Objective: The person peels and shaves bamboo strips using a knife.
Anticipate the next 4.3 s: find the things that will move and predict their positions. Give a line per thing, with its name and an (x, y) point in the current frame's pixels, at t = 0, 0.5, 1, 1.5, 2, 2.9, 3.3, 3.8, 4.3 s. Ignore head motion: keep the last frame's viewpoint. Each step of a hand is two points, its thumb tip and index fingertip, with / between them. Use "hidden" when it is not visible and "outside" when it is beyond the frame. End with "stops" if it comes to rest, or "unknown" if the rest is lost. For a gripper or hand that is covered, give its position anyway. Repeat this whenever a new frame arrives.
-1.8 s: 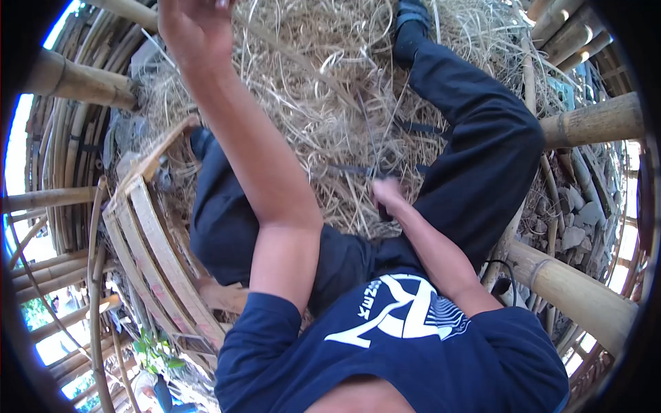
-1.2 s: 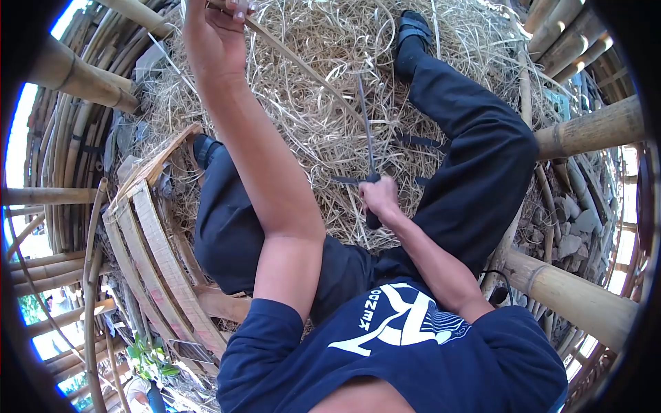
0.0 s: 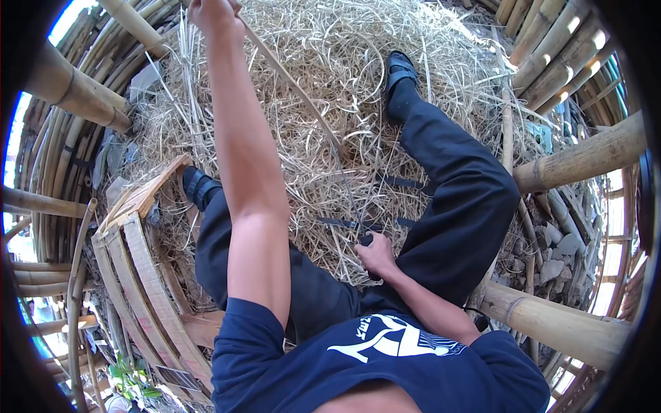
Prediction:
long knife with black handle: (355, 212) (358, 144) (356, 205) (352, 198) (365, 114) (363, 134) (359, 205) (368, 179) (363, 189)
long thin bamboo strip: (284, 74) (287, 96) (289, 111) (278, 110) (277, 112) (271, 114) (272, 110) (271, 114) (264, 116)
left hand: outside (190, 1)/(221, 4) (174, 23)/(229, 8) (168, 26)/(212, 29) (173, 21)/(220, 25) (168, 31)/(209, 31) (169, 35)/(207, 36) (157, 30)/(196, 34) (143, 25)/(177, 31)
right hand: (358, 246)/(362, 245) (353, 194)/(364, 203) (354, 223)/(360, 227) (343, 228)/(345, 230) (348, 171)/(357, 175) (363, 199)/(368, 204) (355, 232)/(355, 235) (360, 215)/(367, 220) (363, 227)/(366, 229)

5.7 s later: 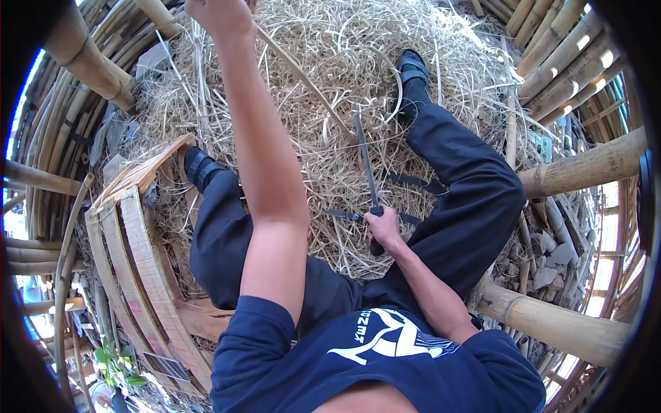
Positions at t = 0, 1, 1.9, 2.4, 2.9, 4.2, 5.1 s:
long knife with black handle: (369, 181) (361, 181) (363, 133) (355, 154) (356, 152) (359, 168) (364, 178)
long thin bamboo strip: (297, 70) (302, 72) (305, 75) (311, 76) (313, 75) (314, 81) (308, 78)
left hand: outside (211, 0)/(247, 11) (219, 3)/(249, 19) outside/(256, 18) outside/(260, 15) (235, 17)/(256, 24) (229, 6)/(257, 17)
right hand: (366, 216)/(369, 218) (357, 209)/(361, 212) (359, 183)/(361, 189) (359, 195)/(363, 200) (361, 193)/(364, 196) (361, 196)/(365, 205) (358, 200)/(362, 204)

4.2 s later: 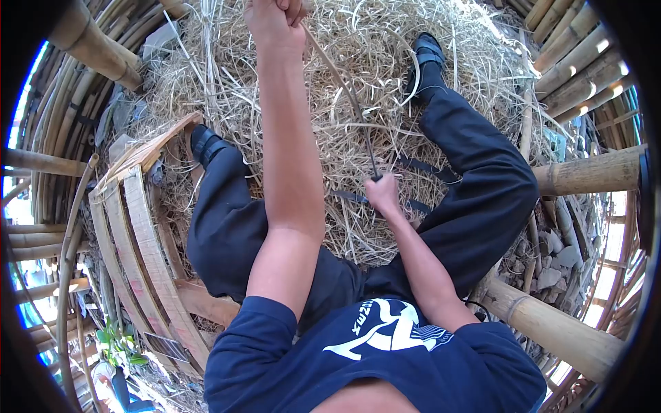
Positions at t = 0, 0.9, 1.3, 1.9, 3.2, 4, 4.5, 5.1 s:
long knife with black handle: (370, 150) (375, 160) (391, 89) (369, 107) (374, 171) (386, 148) (372, 169) (379, 172)
long thin bamboo strip: (325, 58) (319, 54) (322, 59) (321, 61) (321, 64) (317, 68) (316, 63) (321, 71)
left hand: outside outside outside outside outside/(257, 0) outside stops
right hand: (370, 180)/(375, 188) (367, 183)/(372, 188) (368, 152)/(369, 158) (369, 160)/(371, 166) (372, 203)/(372, 209) (371, 170)/(375, 176) (364, 197)/(366, 203) (369, 185)/(375, 188)

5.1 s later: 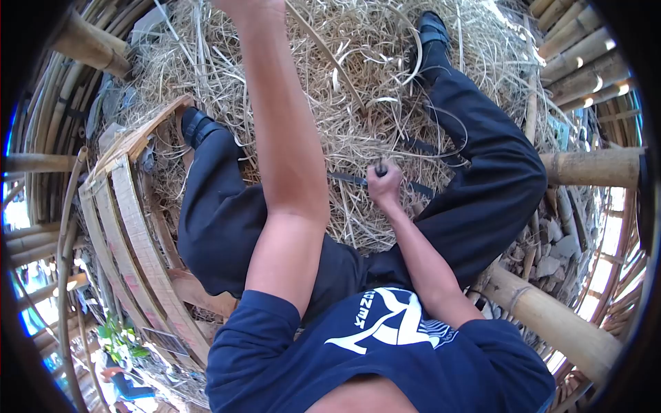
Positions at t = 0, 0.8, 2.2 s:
long knife with black handle: (380, 153) (388, 94) (374, 154)
long thin bamboo strip: (320, 44) (317, 44) (313, 21)
right hand: (370, 167)/(376, 169) (377, 149)/(380, 158) (369, 183)/(375, 190)

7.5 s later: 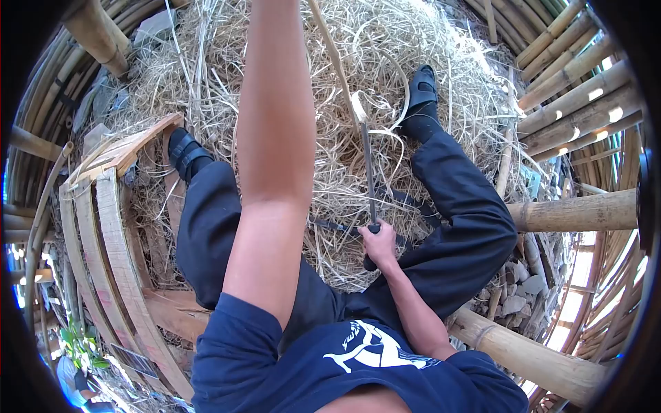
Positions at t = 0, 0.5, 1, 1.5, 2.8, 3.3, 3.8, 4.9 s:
long knife with black handle: hidden hidden (363, 183) (360, 181) hidden (356, 181) (355, 172) (369, 124)

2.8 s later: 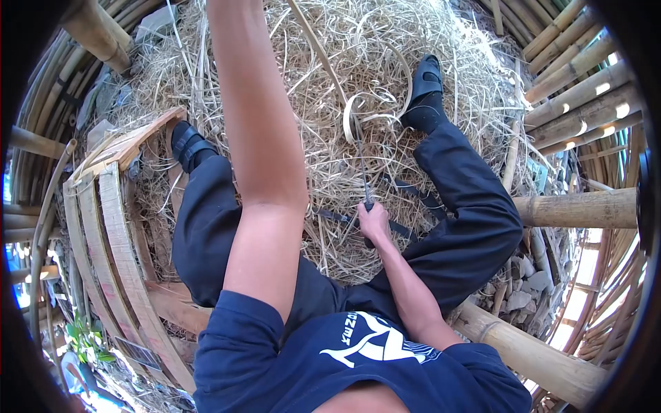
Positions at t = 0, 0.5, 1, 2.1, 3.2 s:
long knife with black handle: hidden (360, 172) (359, 162) (372, 114) (426, 98)
long thin bamboo strip: hidden (321, 55) (330, 60) (321, 58) (317, 71)

